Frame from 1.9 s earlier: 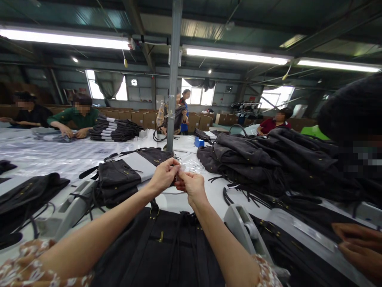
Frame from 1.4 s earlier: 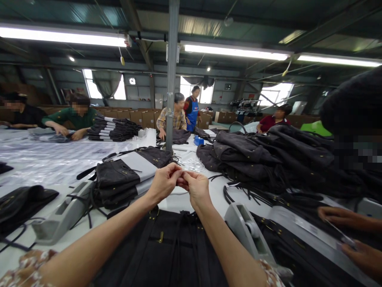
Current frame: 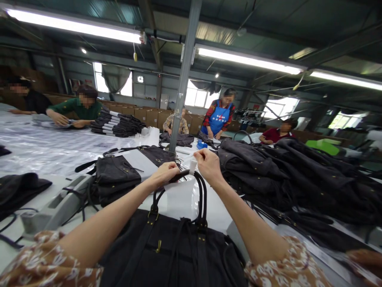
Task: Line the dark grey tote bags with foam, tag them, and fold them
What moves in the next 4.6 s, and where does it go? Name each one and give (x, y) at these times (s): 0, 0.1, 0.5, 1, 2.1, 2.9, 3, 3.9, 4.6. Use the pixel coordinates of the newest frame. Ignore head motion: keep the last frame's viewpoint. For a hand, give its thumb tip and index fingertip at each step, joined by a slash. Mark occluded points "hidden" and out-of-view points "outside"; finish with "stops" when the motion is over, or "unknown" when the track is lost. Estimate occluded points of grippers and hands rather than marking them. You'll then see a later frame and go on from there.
dark grey tote bag: (167, 254) (167, 254) (164, 252) (161, 248) (172, 234) (167, 238) (167, 238) (167, 243) (166, 249)
white foam sheet: (178, 199) (178, 199) (178, 199) (178, 199) (178, 199) (178, 199) (178, 199) (178, 191) (179, 192)
small white tag: (193, 165) (190, 169) (185, 168) (181, 165) (182, 172) (184, 166) (185, 167) hidden hidden
left hand: (178, 171)/(178, 171) (177, 169)/(179, 162) (188, 163)/(187, 164) (184, 159)/(181, 164) (187, 176)/(178, 180) (186, 162)/(184, 172) (185, 169)/(183, 175) (169, 170)/(170, 164) (170, 199)/(172, 190)
right hand: (194, 154)/(192, 158) (191, 155)/(191, 159) (186, 156)/(186, 161) (184, 151)/(183, 155) (188, 169)/(183, 183) (188, 156)/(186, 162) (186, 156)/(186, 163) (206, 152)/(207, 150) (190, 187)/(190, 184)

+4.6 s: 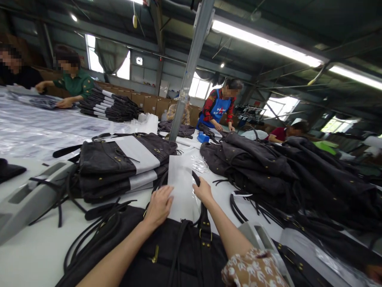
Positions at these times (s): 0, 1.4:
dark grey tote bag: (164, 255) (170, 250)
left hand: (171, 196)/(173, 186) (172, 156)/(173, 160)
right hand: (195, 183)/(194, 180) (188, 170)/(194, 155)

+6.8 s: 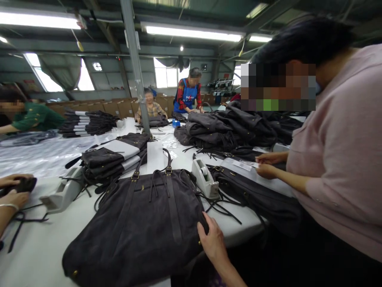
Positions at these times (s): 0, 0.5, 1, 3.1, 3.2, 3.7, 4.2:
dark grey tote bag: (140, 227) (159, 205) (167, 195) (162, 200) (164, 208) (165, 208) (161, 216)
right hand: (201, 222)/(202, 211) (204, 221)/(197, 217) (207, 205)/(203, 201) (183, 196)/(182, 191) (183, 197)/(183, 193) (190, 197)/(187, 200) (194, 218)/(193, 213)

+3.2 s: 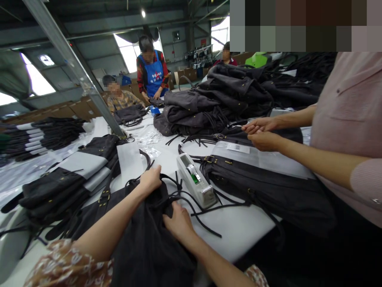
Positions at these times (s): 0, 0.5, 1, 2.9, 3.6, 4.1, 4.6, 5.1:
dark grey tote bag: (140, 243) (127, 267) (126, 278) (132, 229) (124, 228) (119, 234) (118, 245) (114, 258)
left hand: (157, 179)/(159, 172) (164, 276)/(165, 263) (164, 269)/(174, 266) (159, 194)/(160, 191) (154, 194)/(148, 178) (163, 190)/(160, 180) (169, 196)/(161, 181) (172, 193)/(163, 180)
right hand: (167, 216)/(166, 209) (171, 224)/(170, 225) (185, 249)/(183, 238) (160, 224)/(159, 213) (153, 200)/(152, 185) (158, 198)/(155, 188) (170, 283)/(173, 256) (173, 282)/(178, 274)

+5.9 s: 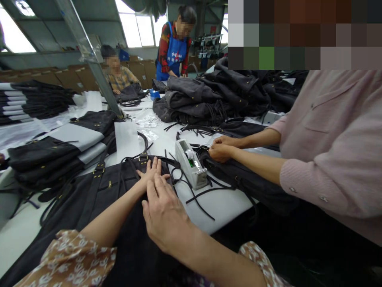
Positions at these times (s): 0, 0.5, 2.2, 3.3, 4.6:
dark grey tote bag: (113, 223) (108, 231) (82, 215) (68, 217) (48, 239)
left hand: (168, 172)/(160, 159) (163, 166)/(160, 156) (41, 235)/(55, 223) (46, 206)/(51, 205) (20, 245)/(31, 233)
right hand: (149, 207)/(153, 182) (154, 223)/(160, 199) (65, 206)/(87, 197) (54, 190)/(65, 191) (17, 244)/outside

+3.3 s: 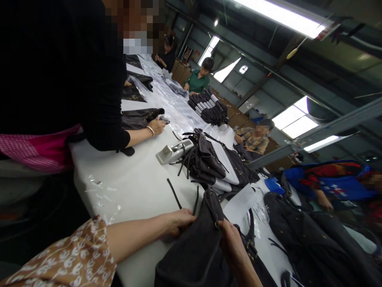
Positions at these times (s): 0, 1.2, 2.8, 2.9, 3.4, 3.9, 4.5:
dark grey tote bag: (206, 255) (201, 270) (197, 250) (198, 250) (199, 253) (200, 250) (199, 253)
left hand: (202, 217)/(199, 216) (174, 217)/(167, 198) (190, 231)/(190, 225) (191, 231)/(190, 223) (189, 238)/(189, 222) stops
right hand: (217, 220)/(216, 226) (195, 245)/(184, 220) (206, 214)/(192, 210) (203, 207)/(188, 207) (203, 194)/(199, 192) (199, 203)/(196, 203) (209, 198)/(203, 194)

